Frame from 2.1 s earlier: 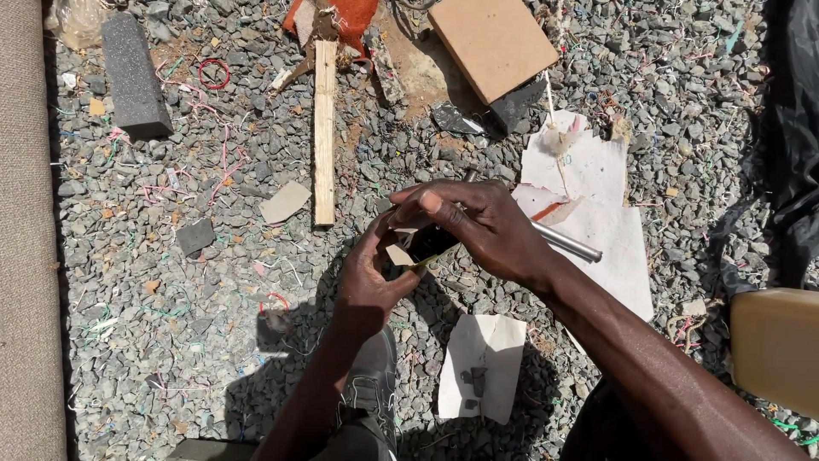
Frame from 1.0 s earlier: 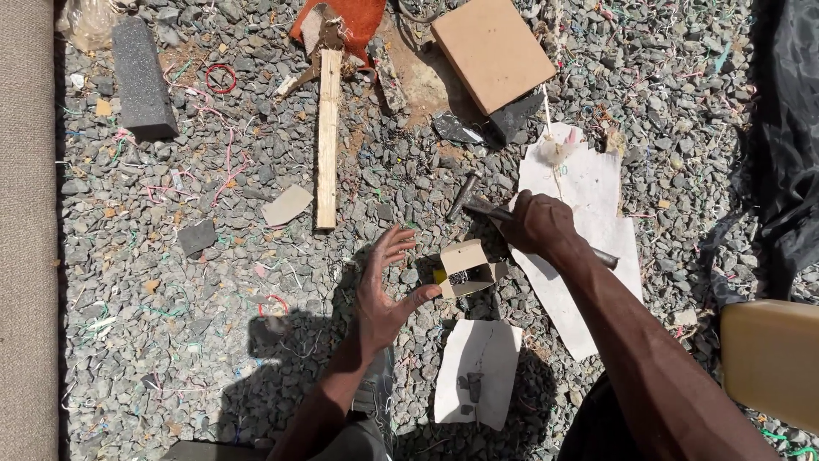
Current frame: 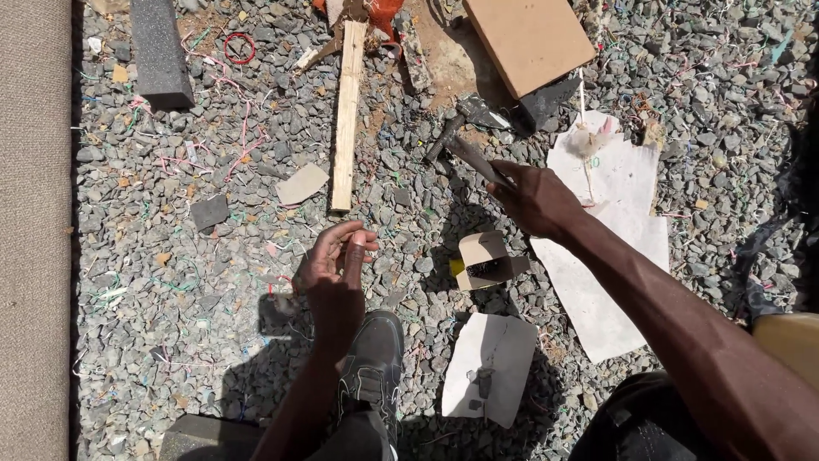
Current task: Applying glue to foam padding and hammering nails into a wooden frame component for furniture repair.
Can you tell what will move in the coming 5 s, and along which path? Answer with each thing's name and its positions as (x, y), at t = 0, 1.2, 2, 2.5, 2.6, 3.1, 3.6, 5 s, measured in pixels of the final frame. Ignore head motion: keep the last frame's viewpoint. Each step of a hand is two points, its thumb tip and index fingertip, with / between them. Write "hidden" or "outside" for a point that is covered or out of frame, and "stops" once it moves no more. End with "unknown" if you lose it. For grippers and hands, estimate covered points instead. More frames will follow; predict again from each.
metal hammer: (480, 164) (459, 134) (464, 141) (399, 195) (397, 205) (404, 221) (470, 161) (453, 133)
handful of small nails: hidden hidden hidden hidden hidden hidden (377, 238) (355, 253)
left hand: (359, 238)/(360, 227) (368, 241)/(370, 233) (352, 224)/(360, 215) (314, 161)/(347, 184) (316, 169)/(329, 185) (312, 178)/(333, 214) (359, 205)/(380, 227) (341, 223)/(367, 241)
right hand: (491, 194)/(486, 173) (470, 163)/(468, 140) (473, 165)/(467, 139) (433, 228)/(420, 194) (427, 239)/(413, 203) (428, 240)/(412, 213) (478, 187)/(472, 165) (456, 165)/(459, 144)

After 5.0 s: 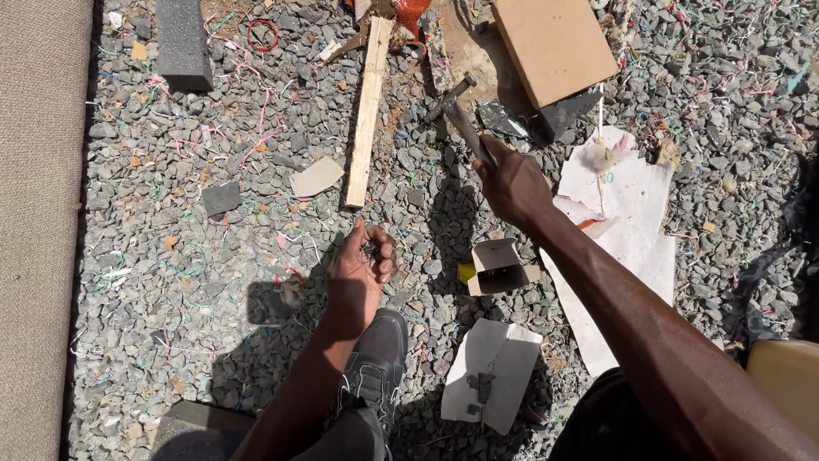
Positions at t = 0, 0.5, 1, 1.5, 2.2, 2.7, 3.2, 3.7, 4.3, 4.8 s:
metal hammer: (473, 138) (488, 148) (492, 162) (413, 196) (503, 152) (496, 157) (480, 148) (466, 143) (478, 138) (453, 188)
handful of small nails: (370, 251) (368, 256) (366, 228) (372, 227) (379, 226) (384, 238) (379, 243) (368, 241) (357, 229) (367, 181)
left hand: (358, 219)/(382, 239) (354, 226)/(380, 242) (351, 198)/(380, 204) (330, 168)/(357, 195) (371, 191)/(383, 211) (378, 206)/(395, 223) (376, 208)/(392, 229) (364, 210)/(381, 230) (350, 197)/(370, 213) (337, 146)/(385, 168)
right hand: (475, 170)/(479, 149) (501, 177)/(497, 154) (516, 182)/(499, 157) (444, 231)/(432, 196) (515, 189)/(510, 158) (501, 186)/(500, 165) (484, 174)/(487, 154) (464, 167)/(468, 147) (490, 160)/(487, 140) (489, 213)/(469, 186)

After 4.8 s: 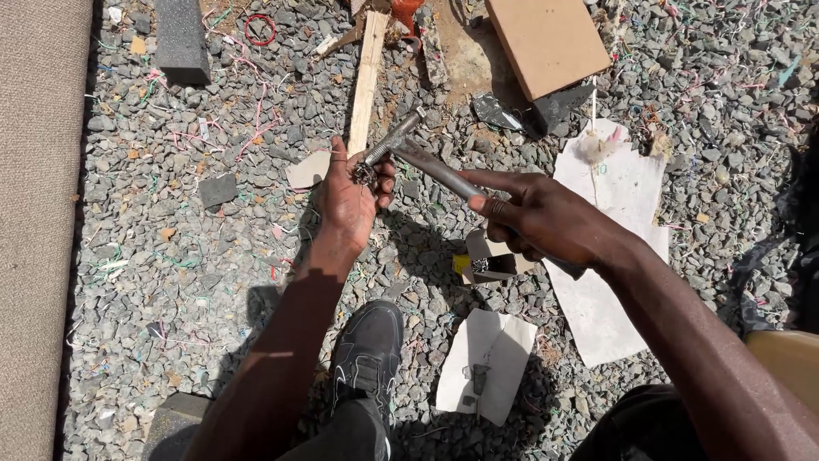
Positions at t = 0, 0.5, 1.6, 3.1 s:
metal hammer: (448, 177) (442, 181) (445, 144) (527, 140)
left hand: (334, 138)/(381, 160) (349, 150)/(371, 177) (387, 176)/(404, 194) (343, 172)/(358, 205)
right hand: (483, 200)/(464, 175) (472, 209)/(457, 179) (437, 217)/(460, 210) (536, 163)/(537, 148)

